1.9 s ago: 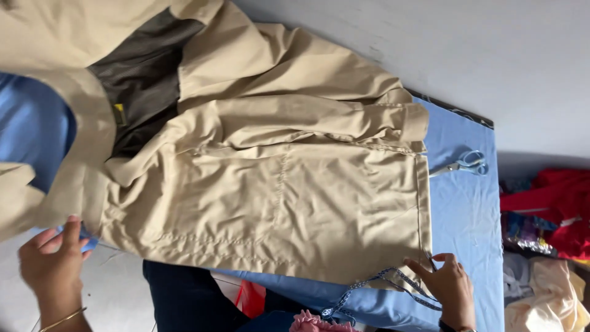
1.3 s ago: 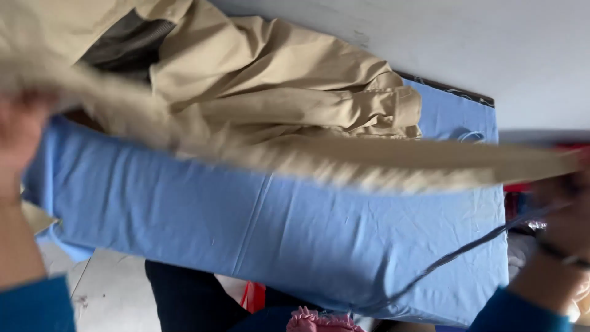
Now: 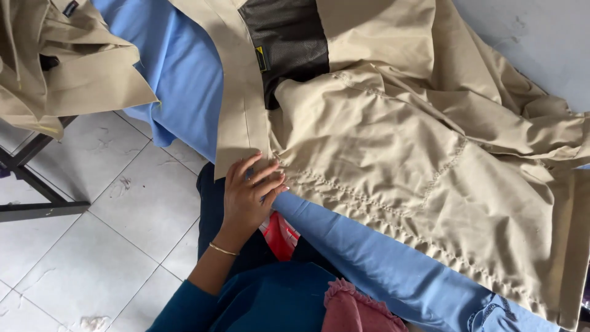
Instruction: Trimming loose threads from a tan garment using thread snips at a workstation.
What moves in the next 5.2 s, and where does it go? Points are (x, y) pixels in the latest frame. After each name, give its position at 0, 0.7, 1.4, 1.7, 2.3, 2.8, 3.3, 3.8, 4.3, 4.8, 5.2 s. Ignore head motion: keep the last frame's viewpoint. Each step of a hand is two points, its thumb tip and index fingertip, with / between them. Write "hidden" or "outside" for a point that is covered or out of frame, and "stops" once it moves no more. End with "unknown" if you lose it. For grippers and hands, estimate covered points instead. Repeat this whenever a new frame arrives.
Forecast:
tan jacket with dark mesh lining: (415, 124) (404, 124) (403, 124) (404, 121) (406, 124) (405, 124) (406, 123) (405, 124) (403, 122) stops
black thread snips on a blue cord: hidden (316, 185) (310, 185) (312, 186) (306, 183) (284, 186) (275, 187) (267, 183) (294, 196) (310, 179) (295, 171)
left hand: (287, 180)/(280, 168) (250, 183)/(242, 177) (251, 183)/(250, 187) (270, 186)/(261, 171) (258, 177)/(255, 181) (255, 178)/(250, 179) (254, 177)/(250, 179) (254, 179)/(253, 182) (234, 226)/(223, 217) (253, 166)/(250, 169) (239, 172)/(237, 176)
right hand: (532, 248)/(522, 254) (300, 187)/(309, 181) (301, 184)/(306, 180) (301, 184)/(307, 180) (298, 187)/(305, 178) (278, 191)/(286, 182) (271, 191)/(281, 185) (269, 190)/(278, 187) (280, 204)/(277, 200) (301, 168)/(297, 175) (288, 175)/(288, 180)

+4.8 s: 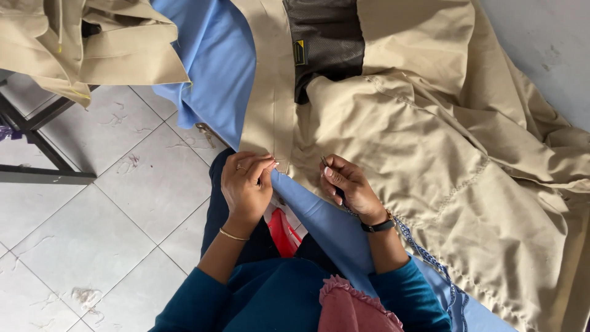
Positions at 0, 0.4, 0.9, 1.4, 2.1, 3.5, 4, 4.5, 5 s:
black thread snips on a blue cord: (333, 180) (321, 170) (283, 169) (283, 170) (276, 166) (311, 176) (309, 177) (298, 179) (337, 159)
left hand: (278, 159)/(275, 161) (266, 163)/(264, 167) (265, 165)/(265, 169) (267, 165)/(267, 170) (268, 165)/(267, 171) (285, 180)/(283, 177) (277, 177)/(277, 175) (279, 181)/(275, 175) (309, 154)/(316, 152)
right hand: (326, 168)/(320, 174) (313, 173)/(312, 177) (287, 175)/(296, 173) (286, 175)/(293, 171) (287, 170)/(290, 171) (300, 176)/(299, 171) (294, 180)/(303, 168) (301, 186)/(300, 169) (323, 165)/(319, 166)

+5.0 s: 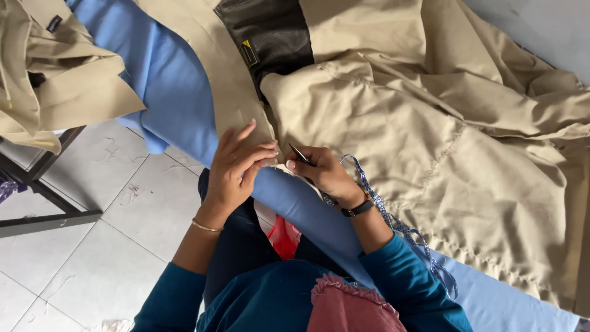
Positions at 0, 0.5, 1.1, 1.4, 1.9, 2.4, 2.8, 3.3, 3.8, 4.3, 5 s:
black thread snips on a blue cord: (301, 156) (304, 155) (298, 160) (296, 157) (292, 155) (296, 149) (289, 157) stops
right hand: (288, 164)/(284, 166) (291, 155)/(292, 160) (288, 160)/(293, 161) (290, 157)/(297, 157) (286, 158)/(297, 158) (295, 148)/(288, 163) (283, 162)/(287, 160) stops

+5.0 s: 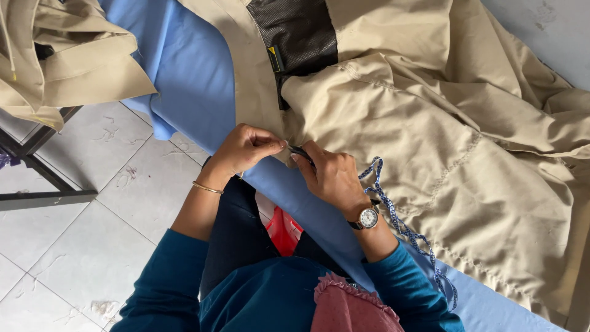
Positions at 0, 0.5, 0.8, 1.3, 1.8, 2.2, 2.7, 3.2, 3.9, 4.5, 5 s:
black thread snips on a blue cord: (301, 153) (304, 153) (302, 154) (310, 154) (302, 154) (310, 156) (311, 158) (314, 158) (306, 166) (301, 165) (296, 163)
left hand: (282, 147)/(285, 150) (281, 149)/(285, 151) (281, 148)/(285, 151) (282, 149)/(286, 152) (281, 148)/(284, 153) (282, 150)/(284, 154) (280, 152)/(285, 154) (280, 160)/(286, 158) (283, 158)/(273, 151) (283, 156)/(273, 152) (286, 167)/(279, 152)
right hand: (298, 157)/(306, 156) (301, 154)/(310, 157) (301, 156)/(308, 160) (305, 151)/(310, 158) (300, 157)/(307, 158) (302, 157)/(309, 161) (304, 156)/(312, 164) stops

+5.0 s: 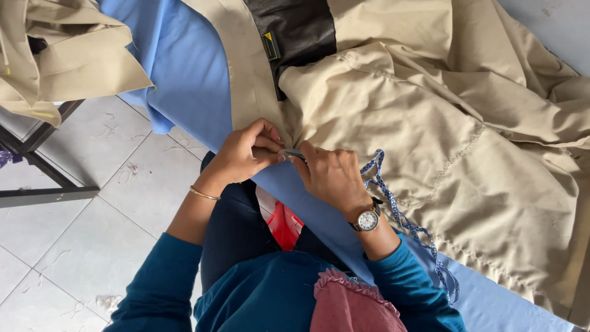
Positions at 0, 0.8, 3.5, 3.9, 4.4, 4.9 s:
black thread snips on a blue cord: (295, 155) (301, 158) hidden (361, 196) (329, 155) (329, 151)
left hand: (284, 159)/(277, 144) (283, 156)/(275, 142) (292, 196)/(278, 207) (289, 204)/(267, 217) (291, 159)/(291, 153) (267, 145)/(276, 148)

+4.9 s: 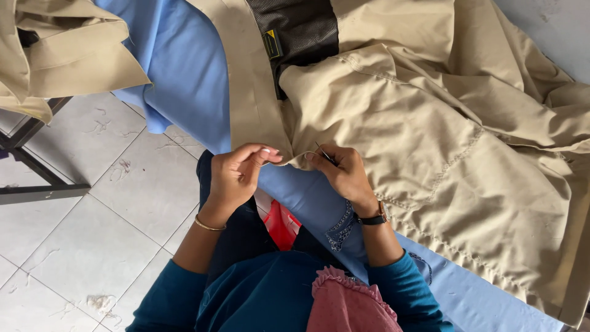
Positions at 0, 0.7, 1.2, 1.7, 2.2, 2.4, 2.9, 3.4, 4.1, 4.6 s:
black thread snips on a blue cord: (328, 156) (341, 155) (321, 167) (320, 163) (324, 166) (328, 173) (313, 167) (313, 168) (315, 168) (338, 160)
left hand: (267, 150)/(276, 152) (289, 153)/(283, 155) (297, 152)/(296, 152) (294, 153)/(303, 147) (299, 152)/(305, 145) (299, 153)/(305, 147) (299, 151)/(305, 149) (300, 150)/(307, 151) (297, 150)/(304, 150) (272, 176)/(253, 160)
right hand: (309, 154)/(312, 170) (313, 152)/(316, 146) (298, 163)/(299, 162) (301, 158)/(301, 159) (311, 159)/(304, 163) (313, 172)/(317, 170) (308, 170)/(319, 176) (308, 169)/(318, 173) (309, 166)/(318, 173) (331, 159)/(327, 171)

